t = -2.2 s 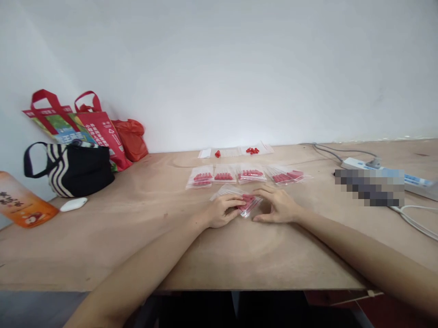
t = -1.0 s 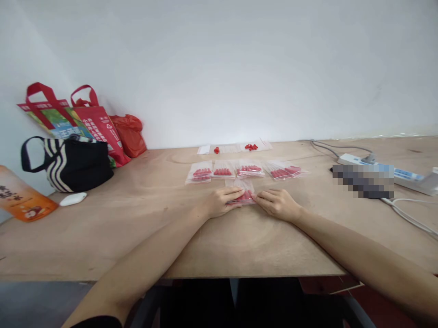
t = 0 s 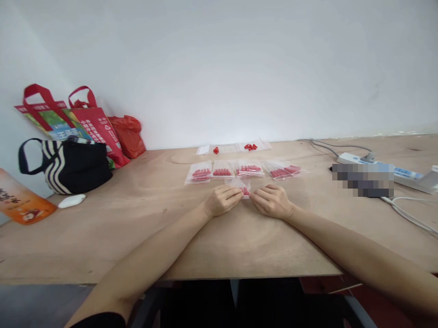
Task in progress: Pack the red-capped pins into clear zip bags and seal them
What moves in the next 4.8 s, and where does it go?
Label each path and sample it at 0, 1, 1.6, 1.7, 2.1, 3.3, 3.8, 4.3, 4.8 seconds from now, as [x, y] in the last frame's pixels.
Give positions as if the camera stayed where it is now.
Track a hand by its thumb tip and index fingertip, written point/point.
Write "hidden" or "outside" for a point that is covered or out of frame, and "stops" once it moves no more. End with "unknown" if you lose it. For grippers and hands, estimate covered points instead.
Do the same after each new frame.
clear zip bag of red-capped pins: [244, 190] [240, 190] [241, 191] [242, 195] [256, 192] [262, 166] stops
clear zip bag of red-capped pins: [287, 170] [287, 170] [287, 170] [287, 170] [287, 170] [295, 172] [261, 187] [239, 190] [239, 190]
left hand: [240, 199]/[243, 197] [234, 198]/[235, 196] [230, 199]/[231, 200] [236, 205]/[238, 205] [226, 193]/[228, 187] [226, 195]/[229, 190] [231, 200]/[232, 181] [232, 199]/[236, 199] [228, 201]/[234, 201]
right hand: [253, 198]/[253, 199] [256, 197]/[252, 198] [255, 201]/[251, 192] [251, 201]/[245, 193] [272, 194]/[259, 188] [298, 170]/[305, 173] [267, 182]/[272, 181] [251, 204]/[248, 183] [256, 197]/[249, 199]

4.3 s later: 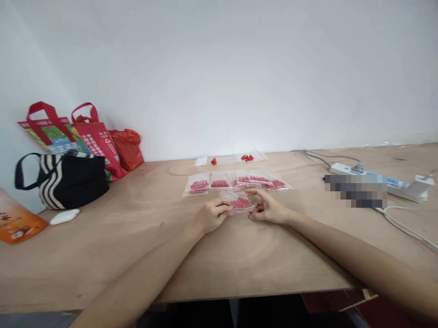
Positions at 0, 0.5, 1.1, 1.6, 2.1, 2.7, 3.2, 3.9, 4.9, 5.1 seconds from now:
clear zip bag of red-capped pins: [238, 202] [237, 203] [241, 202] [241, 202] [239, 202] [239, 201] [240, 203] [272, 170] [276, 178] [276, 178]
left hand: [230, 211]/[235, 211] [227, 213]/[233, 214] [236, 211]/[240, 209] [240, 212]/[241, 211] [241, 213]/[239, 214] [231, 211]/[234, 211] stops
right hand: [249, 217]/[247, 195] [254, 210]/[248, 212] [253, 209]/[247, 209] [250, 210]/[247, 211] [247, 212]/[244, 213] [257, 208]/[253, 209] [255, 209]/[250, 202] [282, 172]/[274, 166] unknown

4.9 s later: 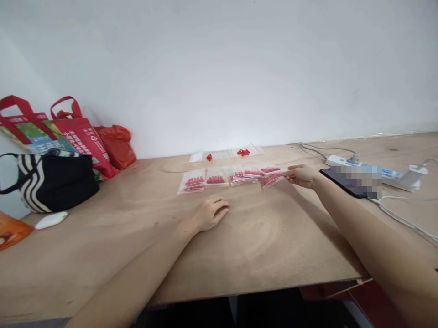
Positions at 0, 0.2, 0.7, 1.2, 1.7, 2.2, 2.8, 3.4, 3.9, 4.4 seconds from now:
clear zip bag of red-capped pins: [277, 185] [277, 187] [241, 205] [239, 201] [240, 201] [241, 198] [239, 199] [238, 198] stops
left hand: [227, 209]/[230, 207] [227, 209]/[230, 207] [235, 230]/[238, 208] [232, 212]/[233, 209] [238, 216]/[236, 208] [228, 207]/[232, 206] [232, 210]/[233, 210] [227, 210]/[234, 208] [226, 208]/[229, 209] [235, 208]/[237, 209]

